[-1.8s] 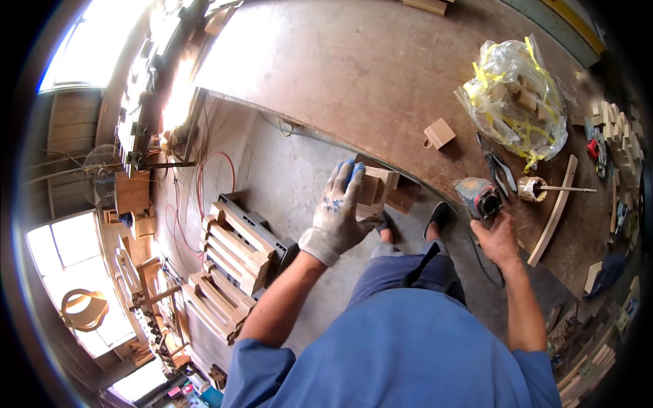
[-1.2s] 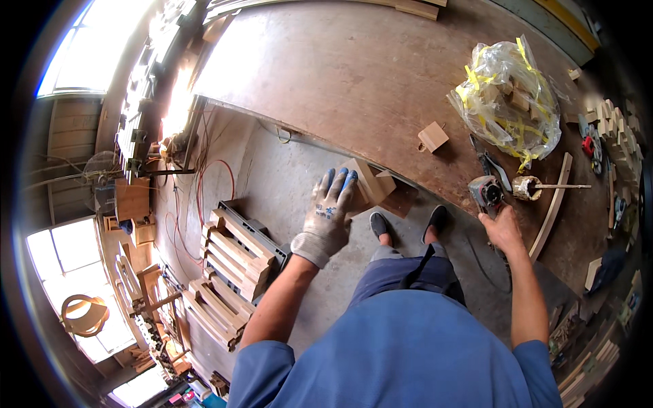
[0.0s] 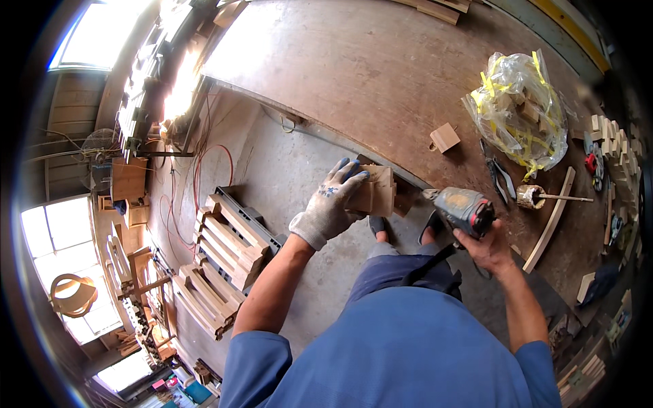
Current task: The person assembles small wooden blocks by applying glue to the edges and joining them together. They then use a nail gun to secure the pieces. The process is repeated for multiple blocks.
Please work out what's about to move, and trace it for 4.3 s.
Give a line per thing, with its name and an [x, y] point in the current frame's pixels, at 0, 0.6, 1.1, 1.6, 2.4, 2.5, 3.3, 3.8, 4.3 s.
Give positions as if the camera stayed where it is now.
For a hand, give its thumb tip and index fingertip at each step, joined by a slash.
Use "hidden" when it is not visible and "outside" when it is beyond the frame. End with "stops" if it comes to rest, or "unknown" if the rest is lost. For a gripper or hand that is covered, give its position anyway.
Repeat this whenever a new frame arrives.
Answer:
grey and red pneumatic nail gun: [465, 212] [422, 216] [411, 214] [409, 214] [406, 230] [404, 231] [401, 229] [404, 230] [489, 253]
right hand: [455, 234]/[461, 216] [423, 238]/[425, 228] [417, 236]/[422, 226] [417, 237]/[421, 228] [417, 249]/[418, 236] [415, 250]/[419, 239] [410, 252]/[411, 234] [413, 251]/[418, 233] [471, 276]/[480, 255]

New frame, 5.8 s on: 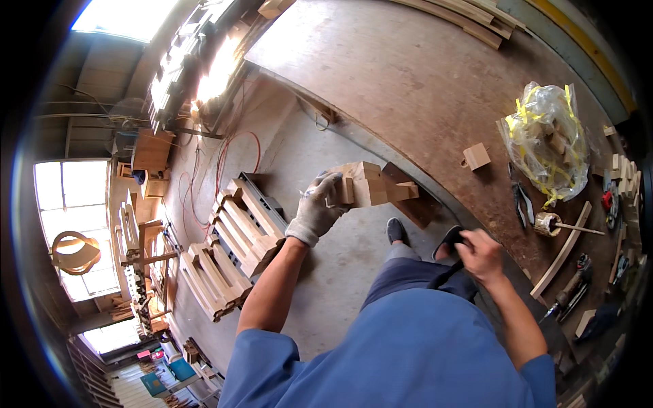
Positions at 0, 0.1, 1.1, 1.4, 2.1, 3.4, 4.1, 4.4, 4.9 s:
long wooden leg with blocky ends: [365, 185] [367, 186] [333, 184] [296, 201] [400, 225] [402, 197] [409, 188] [403, 189] [397, 190]
left hand: [345, 209]/[340, 176] [348, 209]/[343, 177] [409, 239]/[387, 220] [365, 221]/[354, 211] [353, 215]/[377, 211] [396, 191]/[393, 177] [393, 189]/[390, 181] [372, 189]/[380, 185] [365, 187]/[369, 182]
right hand: [462, 246]/[465, 234] [436, 243]/[440, 219] [331, 222]/[343, 140] [304, 237]/[309, 144] [435, 261]/[470, 201] [417, 199]/[392, 175] [471, 202]/[478, 181] [469, 206]/[478, 193] [511, 225]/[516, 233]

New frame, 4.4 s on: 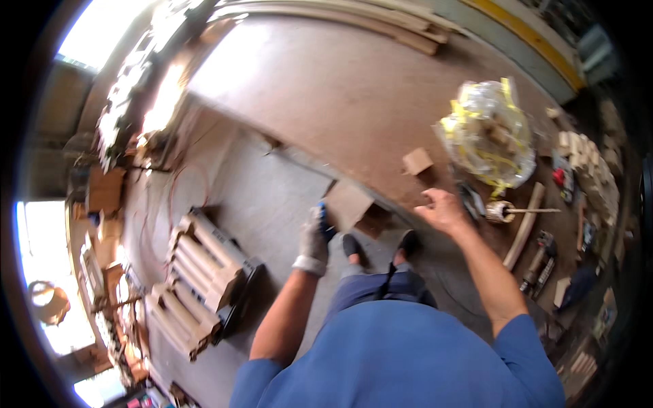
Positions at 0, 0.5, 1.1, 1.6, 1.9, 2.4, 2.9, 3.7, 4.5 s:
long thin wooden strip: [525, 226] [525, 226] [519, 237] [446, 262] [393, 223] [386, 219] [385, 215] [415, 255] [398, 225]
left hand: [318, 210]/[325, 204] [310, 208]/[314, 203] [311, 206]/[313, 200] [360, 213]/[322, 188] [370, 222]/[331, 180] [370, 218]/[334, 181] [368, 218]/[335, 181] [373, 217]/[322, 189] [375, 228]/[336, 183]
right hand: [417, 210]/[424, 196] [462, 220]/[469, 226] [509, 231]/[519, 227] [447, 260]/[450, 251] [395, 211]/[391, 187] [386, 205]/[380, 187] [385, 205]/[379, 185] [411, 234]/[404, 219] [389, 205]/[383, 187]

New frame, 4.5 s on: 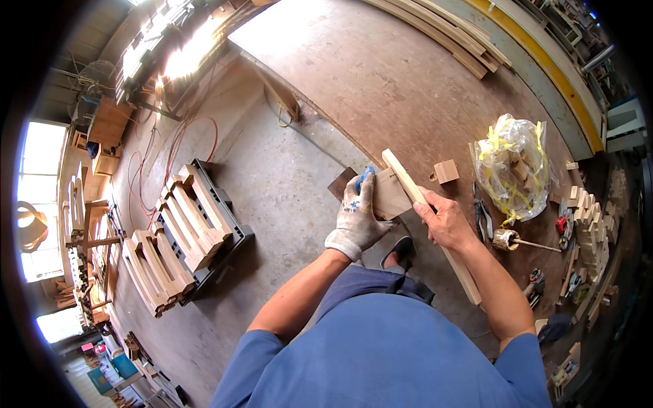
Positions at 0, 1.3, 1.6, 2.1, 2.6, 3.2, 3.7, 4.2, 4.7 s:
small wooden block: [446, 171] [446, 171] [446, 171] [446, 171] [446, 171] [444, 170] [447, 213] [448, 236] [481, 244]
long thin wooden strip: [434, 223] [467, 307] [486, 315] [506, 275] [514, 261] [523, 260] stops
left hand: [393, 223]/[370, 170] [394, 222]/[365, 170] [400, 208]/[368, 169] [376, 221]/[395, 176] [377, 228]/[383, 169] [381, 226]/[353, 176] [376, 216]/[363, 172] [378, 217]/[369, 171] [465, 251]/[461, 228]
right hand: [417, 204]/[414, 186] [463, 295]/[463, 286] [494, 297]/[491, 300] [508, 264]/[512, 263] [511, 260]/[515, 262] [429, 178]/[449, 164] [438, 218]/[451, 207] [437, 245]/[451, 223] [462, 263]/[469, 238]

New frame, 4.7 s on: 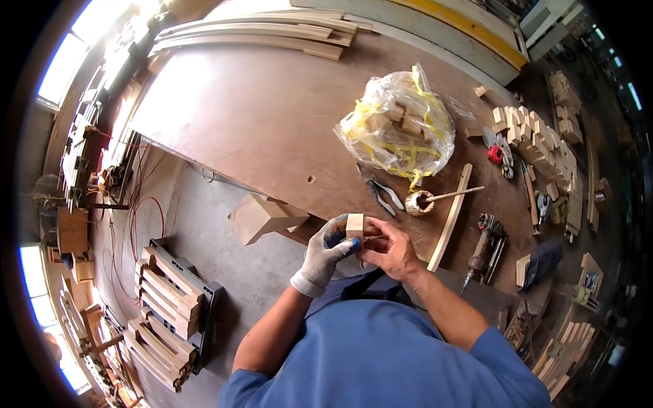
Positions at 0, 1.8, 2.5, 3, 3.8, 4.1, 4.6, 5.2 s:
small wooden block: [356, 227] [397, 209] [401, 212] [397, 207] [396, 202] stops
thin glue applicator stick: [454, 194] [466, 214] [455, 210] [461, 215] [453, 224] [456, 218] [457, 226] [449, 228]
left hand: [353, 239]/[351, 215] [375, 200]/[394, 205] [379, 201]/[400, 206] [374, 198]/[395, 201] [372, 194]/[391, 195] [373, 194]/[393, 196] [369, 196]/[387, 198] [368, 194]/[386, 194]
right hand: [365, 250]/[369, 221] [491, 212]/[480, 214] [475, 209]/[463, 210] [480, 216]/[469, 216] [464, 228]/[454, 226] [469, 223]/[458, 219] [467, 228]/[458, 229] [456, 239]/[451, 232]

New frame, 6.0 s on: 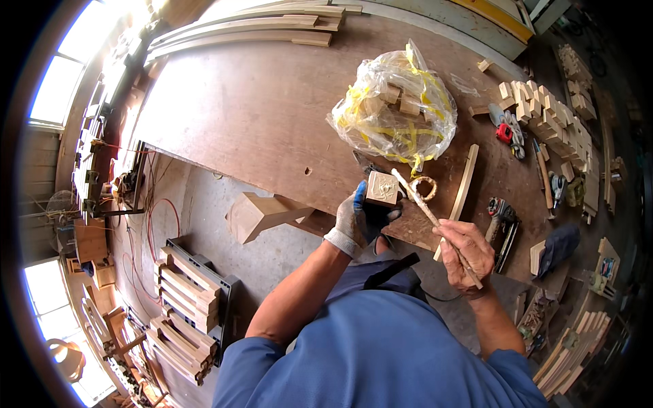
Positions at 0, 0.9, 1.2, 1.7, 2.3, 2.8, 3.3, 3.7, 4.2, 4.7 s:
grey and red pneumatic nail gun: [502, 227] [502, 227] [502, 227] [502, 227] [499, 225] [413, 225] [348, 169] [339, 179] stops
small wooden block: [383, 189] [382, 192] [377, 191] [341, 209] [241, 254] [230, 233] [214, 244] [224, 219] [227, 226] [245, 221]
thin glue applicator stick: [437, 223] [443, 227] [471, 209] [459, 181] stops
left hand: [362, 181]/[384, 180] [361, 184]/[384, 184] [355, 182]/[381, 183] [316, 201]/[346, 197] [237, 267]/[237, 237] [216, 245]/[234, 214] [202, 255]/[214, 229] [213, 228]/[224, 203] [220, 236]/[230, 210] [247, 235]/[249, 204]
right hand: [446, 240]/[444, 229] [457, 230]/[449, 228] [491, 207]/[479, 210] [439, 205]/[449, 200] [493, 223]/[508, 219] [415, 243]/[424, 230] [346, 184]/[345, 161] [260, 250]/[283, 199] [266, 241]/[279, 191] [267, 243]/[276, 194]

